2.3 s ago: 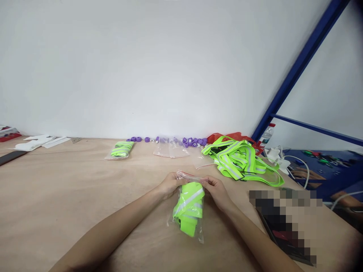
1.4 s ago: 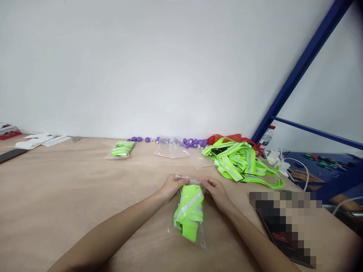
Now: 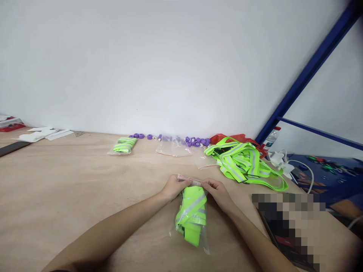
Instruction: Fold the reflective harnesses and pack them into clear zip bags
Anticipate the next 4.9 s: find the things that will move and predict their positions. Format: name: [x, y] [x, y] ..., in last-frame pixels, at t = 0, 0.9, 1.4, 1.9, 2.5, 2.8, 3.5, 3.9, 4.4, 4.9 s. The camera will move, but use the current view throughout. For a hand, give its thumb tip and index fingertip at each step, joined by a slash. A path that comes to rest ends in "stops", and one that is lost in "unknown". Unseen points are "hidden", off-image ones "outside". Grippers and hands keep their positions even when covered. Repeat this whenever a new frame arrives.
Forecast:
left hand: [195, 181]/[195, 183] [196, 184]/[194, 185] [195, 181]/[194, 182] [190, 174]/[191, 183] [187, 173]/[189, 180] [187, 173]/[189, 182] [197, 185]/[195, 177] [197, 187]/[195, 176] [198, 189]/[196, 178] [198, 191]/[197, 179]

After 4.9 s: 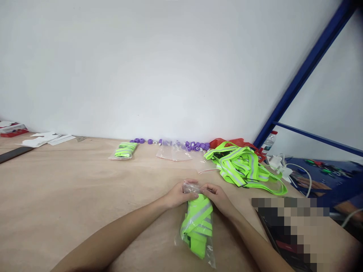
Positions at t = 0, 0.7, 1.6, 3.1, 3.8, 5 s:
clear zip bag with folded harness: [197, 222] [196, 227] [194, 231] [170, 184] [167, 213] [147, 151]
left hand: [199, 196]/[198, 183] [201, 202]/[201, 187] [202, 206]/[204, 194] [161, 165]/[175, 160] outside/[189, 235] [148, 163]/[153, 156]
right hand: [201, 189]/[202, 194] [199, 192]/[201, 199] [198, 195]/[201, 201] [206, 185]/[202, 188] [204, 186]/[202, 190] [211, 179]/[210, 182]

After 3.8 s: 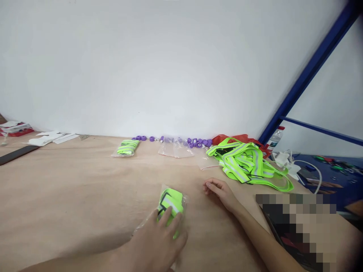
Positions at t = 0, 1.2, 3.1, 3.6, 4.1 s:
clear zip bag with folded harness: [169, 209] [149, 148] [146, 148] stops
neon green reflective harness: hidden hidden [202, 170] [176, 174] [121, 183]
tangled neon green reflective harnesses: [246, 162] [246, 162] [259, 121] [257, 146] [243, 153]
left hand: [178, 271]/[191, 231] [150, 160]/[155, 153] [172, 158]/[174, 155] unknown
right hand: [206, 183]/[204, 187] [214, 176]/[213, 179] outside [267, 45]/[269, 51] [260, 103]/[259, 92]

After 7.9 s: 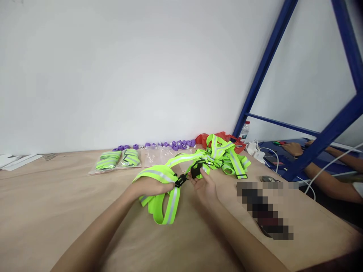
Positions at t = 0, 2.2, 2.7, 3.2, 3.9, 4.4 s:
neon green reflective harness: [169, 185] [179, 199] [187, 210] [185, 223] [183, 217] [184, 220]
right hand: [200, 168]/[197, 167] [211, 205]/[225, 211] [223, 192]/[225, 193] [196, 186]/[195, 184] [183, 167]/[180, 162] [193, 180]/[190, 169]

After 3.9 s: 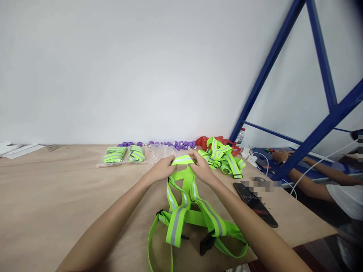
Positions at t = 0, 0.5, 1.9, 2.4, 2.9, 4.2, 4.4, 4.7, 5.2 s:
neon green reflective harness: [190, 206] [190, 209] [180, 187] [171, 160] [165, 186] [175, 195] stops
left hand: [176, 164]/[175, 167] [173, 155]/[161, 162] [156, 133]/[160, 127] [124, 130]/[119, 109] [110, 130]/[112, 101] [160, 155]/[160, 149] [165, 155]/[163, 151] [174, 157]/[172, 152] [193, 221]/[198, 208]
right hand: [190, 163]/[187, 158] [196, 177]/[192, 167] [218, 137]/[222, 126] [249, 98]/[273, 81] [254, 102]/[272, 80] [193, 164]/[192, 154] [224, 184]/[230, 170] [257, 218]/[276, 206] [255, 210]/[259, 197]

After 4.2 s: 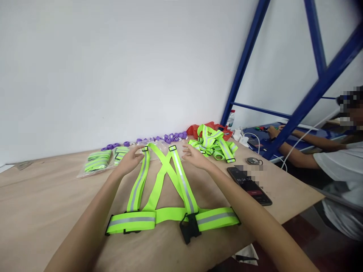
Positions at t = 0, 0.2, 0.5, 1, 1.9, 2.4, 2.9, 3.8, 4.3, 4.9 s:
left hand: [146, 154]/[146, 147] [150, 153]/[150, 148] [158, 154]/[159, 149] [185, 221]/[191, 205] [182, 219]/[186, 202] [186, 222]/[186, 200] [185, 217]/[188, 199] [182, 227]/[187, 210] [118, 234]/[120, 211] [129, 235]/[125, 219]
right hand: [183, 157]/[182, 147] [217, 172]/[222, 156] [252, 200]/[270, 184] [249, 194]/[253, 179] [235, 216]/[232, 201] [232, 218]/[225, 207] [233, 222]/[223, 211] [228, 207]/[222, 199] stops

